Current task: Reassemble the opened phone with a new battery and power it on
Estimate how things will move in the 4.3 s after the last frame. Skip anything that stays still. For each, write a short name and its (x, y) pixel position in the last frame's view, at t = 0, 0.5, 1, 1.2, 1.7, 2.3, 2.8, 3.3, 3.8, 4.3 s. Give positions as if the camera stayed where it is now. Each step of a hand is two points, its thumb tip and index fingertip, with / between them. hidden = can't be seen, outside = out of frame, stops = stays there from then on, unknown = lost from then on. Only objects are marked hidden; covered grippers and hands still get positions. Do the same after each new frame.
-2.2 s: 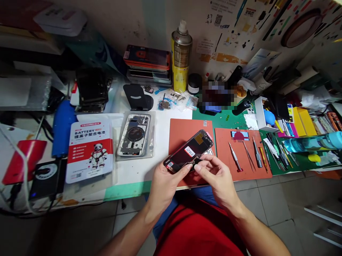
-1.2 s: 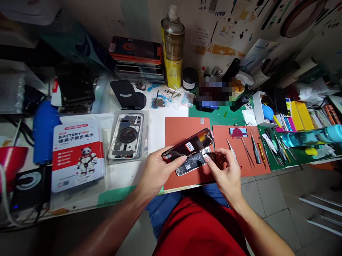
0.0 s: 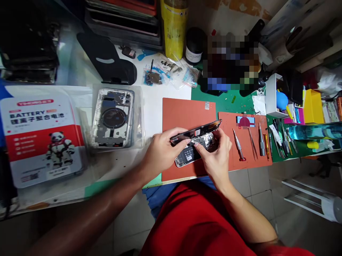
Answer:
phone screen with red-and-white label: (196, 132) (192, 137) (189, 133) (184, 129) (177, 127) (205, 153) (191, 170) (187, 176) (189, 172) (180, 174)
left hand: (189, 139)/(189, 135) (186, 142)/(186, 138) (185, 141)/(182, 138) (183, 138)/(178, 138) (178, 139)/(171, 129) (186, 161)/(185, 151) (184, 154)/(193, 143) (182, 171)/(186, 154) (185, 174)/(187, 152) (170, 164)/(183, 149)
right hand: (198, 142)/(215, 129) (199, 153)/(198, 152) (199, 158)/(196, 154) (208, 157)/(208, 150) (217, 161)/(215, 159) (217, 156)/(209, 161) (210, 164)/(204, 166) (200, 164)/(194, 162) (205, 164)/(196, 166) (215, 159)/(210, 160)

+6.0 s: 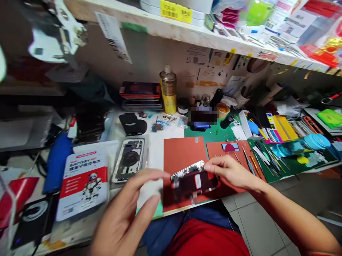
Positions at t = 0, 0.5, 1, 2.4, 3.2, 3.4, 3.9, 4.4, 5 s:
phone screen with red-and-white label: (196, 183) (179, 144) (176, 145) hidden (172, 141) stops
black phone screen with yellow tab: hidden hidden hidden (150, 151) (176, 163) (177, 164) (187, 168) (188, 166) (188, 165)
right hand: (203, 167)/(204, 175) (185, 135)/(188, 141) (177, 135)/(183, 141) (167, 150)/(169, 139) (195, 155)/(198, 149) (205, 161)/(208, 159) (203, 165)/(206, 161) stops

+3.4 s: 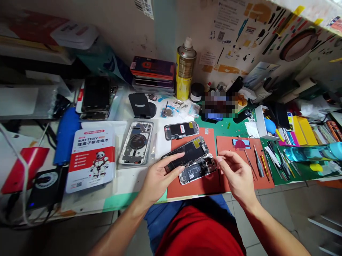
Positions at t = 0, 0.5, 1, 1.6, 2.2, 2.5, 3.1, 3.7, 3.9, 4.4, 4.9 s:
black phone screen with yellow tab: (185, 154) (194, 160) (195, 158) (195, 157) stops
left hand: (184, 166)/(184, 155) (184, 166)/(197, 163) (184, 166)/(199, 160) (185, 164)/(199, 159) (186, 163)/(200, 157) (186, 163)/(200, 157) stops
right hand: (217, 156)/(218, 154) (211, 158)/(214, 155) (209, 157)/(212, 157) (209, 157)/(213, 157) (209, 156)/(211, 156) (208, 156)/(211, 155) (208, 155)/(211, 154) (194, 160)/(192, 168) (194, 161)/(193, 166) (194, 164)/(195, 169) (194, 183)/(191, 179)

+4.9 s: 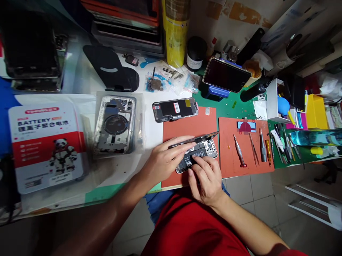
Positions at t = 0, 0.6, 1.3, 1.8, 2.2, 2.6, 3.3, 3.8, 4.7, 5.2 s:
right hand: (191, 172)/(189, 169) (190, 171)/(186, 166) (192, 148)/(193, 155) (193, 149)/(193, 155) (193, 149)/(196, 156) stops

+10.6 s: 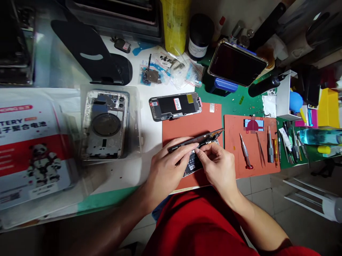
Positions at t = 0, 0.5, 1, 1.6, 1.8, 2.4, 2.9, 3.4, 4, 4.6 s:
right hand: (197, 148)/(199, 156) (195, 176)/(191, 170) (194, 175)/(192, 166) (191, 173)/(189, 161) (198, 170)/(192, 162) (197, 149)/(199, 156) (197, 150)/(198, 157) (196, 151)/(198, 159) (197, 149)/(200, 157) (212, 148)/(213, 154)

